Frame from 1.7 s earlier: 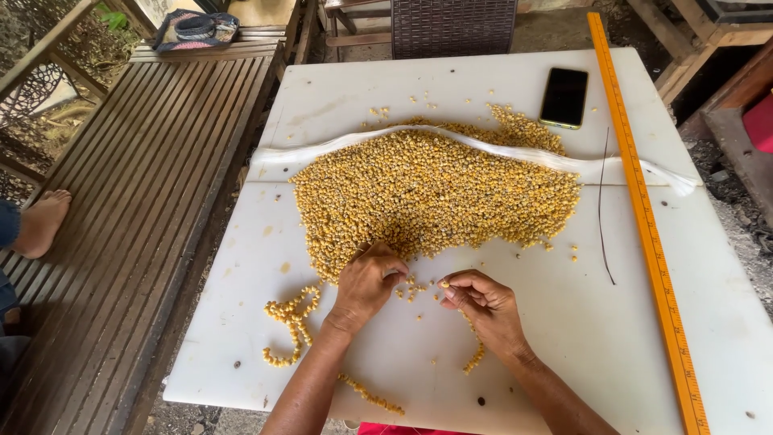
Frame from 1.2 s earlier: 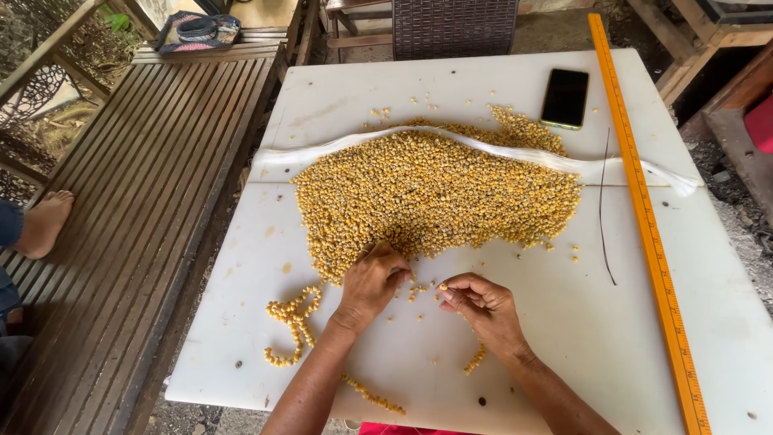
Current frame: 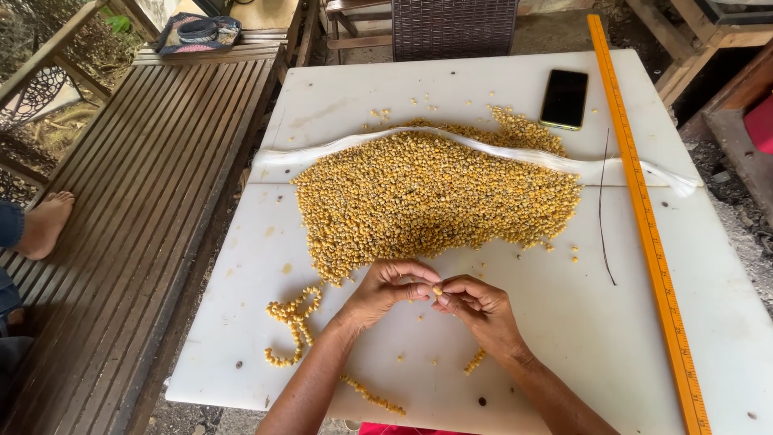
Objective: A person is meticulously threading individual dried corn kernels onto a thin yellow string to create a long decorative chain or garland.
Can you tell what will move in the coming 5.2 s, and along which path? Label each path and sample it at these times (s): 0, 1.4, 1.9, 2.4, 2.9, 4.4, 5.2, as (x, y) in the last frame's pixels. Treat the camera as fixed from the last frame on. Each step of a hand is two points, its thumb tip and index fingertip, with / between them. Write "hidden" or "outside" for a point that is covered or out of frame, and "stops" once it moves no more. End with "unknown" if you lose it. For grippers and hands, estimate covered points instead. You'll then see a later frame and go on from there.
left hand: (430, 291)/(439, 280) (432, 275)/(437, 279) (427, 273)/(431, 268) (433, 280)/(430, 279) (437, 272)/(440, 270) (399, 287)/(399, 284) (431, 275)/(433, 275)
right hand: (442, 300)/(439, 293) (437, 299)/(435, 296) (454, 284)/(451, 280) (452, 286)/(448, 282) (440, 297)/(440, 298) (449, 289)/(447, 287) (436, 304)/(436, 307)

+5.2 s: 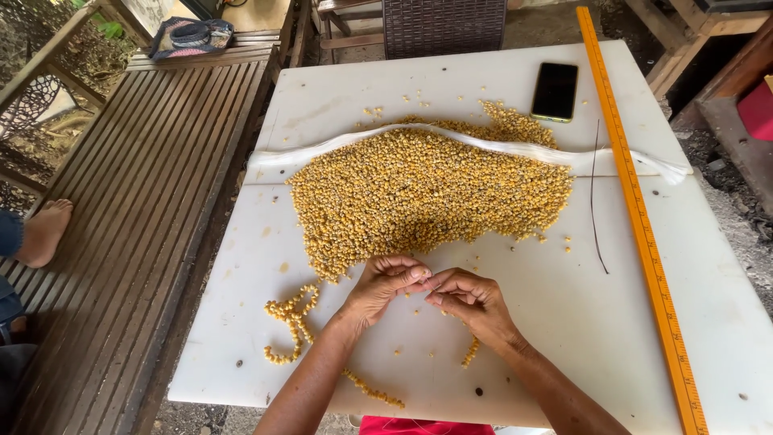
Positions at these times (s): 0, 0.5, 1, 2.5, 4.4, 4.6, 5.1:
left hand: (425, 268)/(427, 268) (432, 275)/(433, 264) (431, 278)/(433, 274) (399, 259)/(401, 261) (419, 267)/(419, 279) (417, 265)/(418, 274) (400, 260)/(401, 257)
right hand: (430, 296)/(430, 299) (446, 278)/(441, 277) (445, 278)/(442, 274) (442, 283)/(441, 282) (450, 278)/(447, 276) stops

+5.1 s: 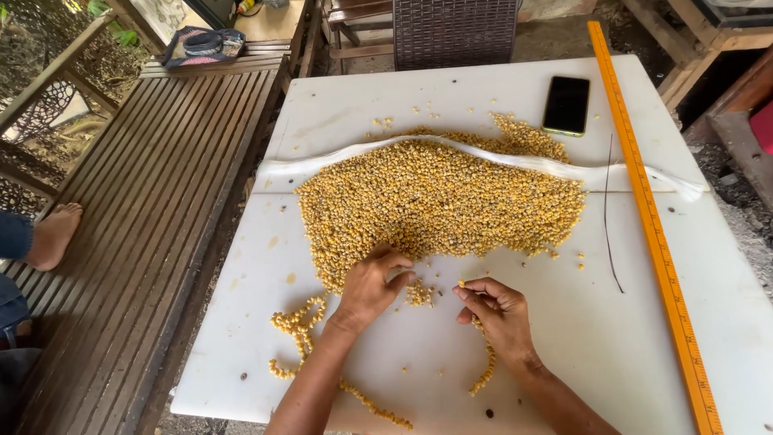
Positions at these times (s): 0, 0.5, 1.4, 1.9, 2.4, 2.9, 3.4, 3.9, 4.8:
string of threaded yellow kernels: (490, 360) (489, 363) (483, 377) (484, 377) (484, 377) stops
left hand: (409, 274)/(410, 272) (417, 294)/(421, 295) (432, 291)/(435, 280) (435, 294)/(439, 265) (437, 294)/(439, 266) (436, 291)/(438, 267) (440, 293)/(441, 273) (436, 290)/(437, 273) (430, 276)/(434, 279)
right hand: (458, 294)/(459, 294) (456, 297)/(455, 296) (444, 315)/(443, 311) (446, 313)/(443, 312) (446, 311)/(442, 305) (446, 313)/(444, 310) (447, 310)/(444, 305) (450, 303)/(447, 296) (446, 308)/(443, 302)

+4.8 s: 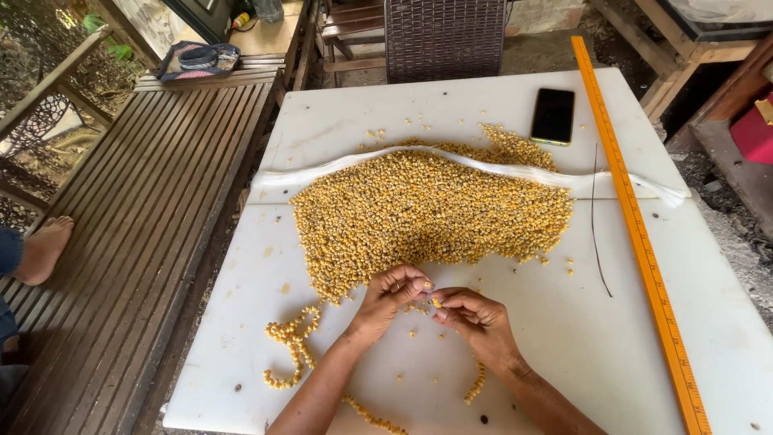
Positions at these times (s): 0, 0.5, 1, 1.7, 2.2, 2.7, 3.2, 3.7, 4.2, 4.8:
left hand: (424, 283)/(428, 286) (427, 287)/(435, 291) (434, 292)/(435, 290) (414, 313)/(411, 304) (414, 314)/(413, 306) (427, 296)/(428, 277) (429, 299)/(436, 274) stops
right hand: (440, 315)/(437, 308) (441, 313)/(438, 305) (439, 313)/(437, 303) (445, 304)/(444, 303) (447, 299)/(446, 298) (436, 318)/(434, 312) stops

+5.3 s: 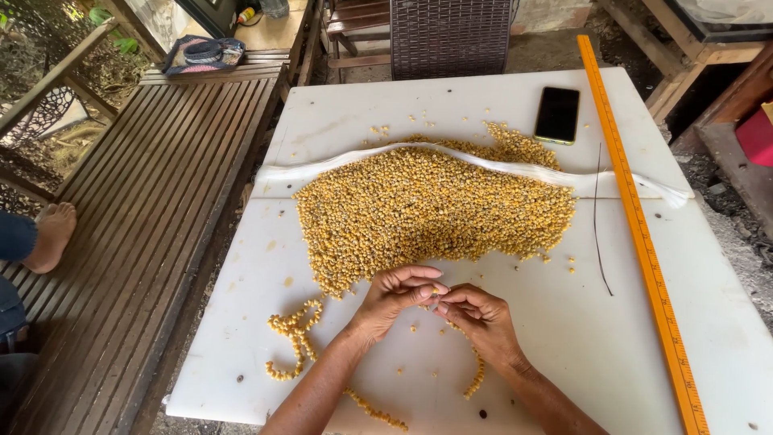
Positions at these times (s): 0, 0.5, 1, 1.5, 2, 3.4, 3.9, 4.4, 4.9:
left hand: (432, 293)/(439, 274) (434, 296)/(441, 276) (393, 287)/(395, 286) (403, 284)/(394, 283) (430, 290)/(433, 287) (406, 295)/(404, 295) (403, 282)/(407, 284) (426, 289)/(433, 285) (429, 291)/(434, 287)

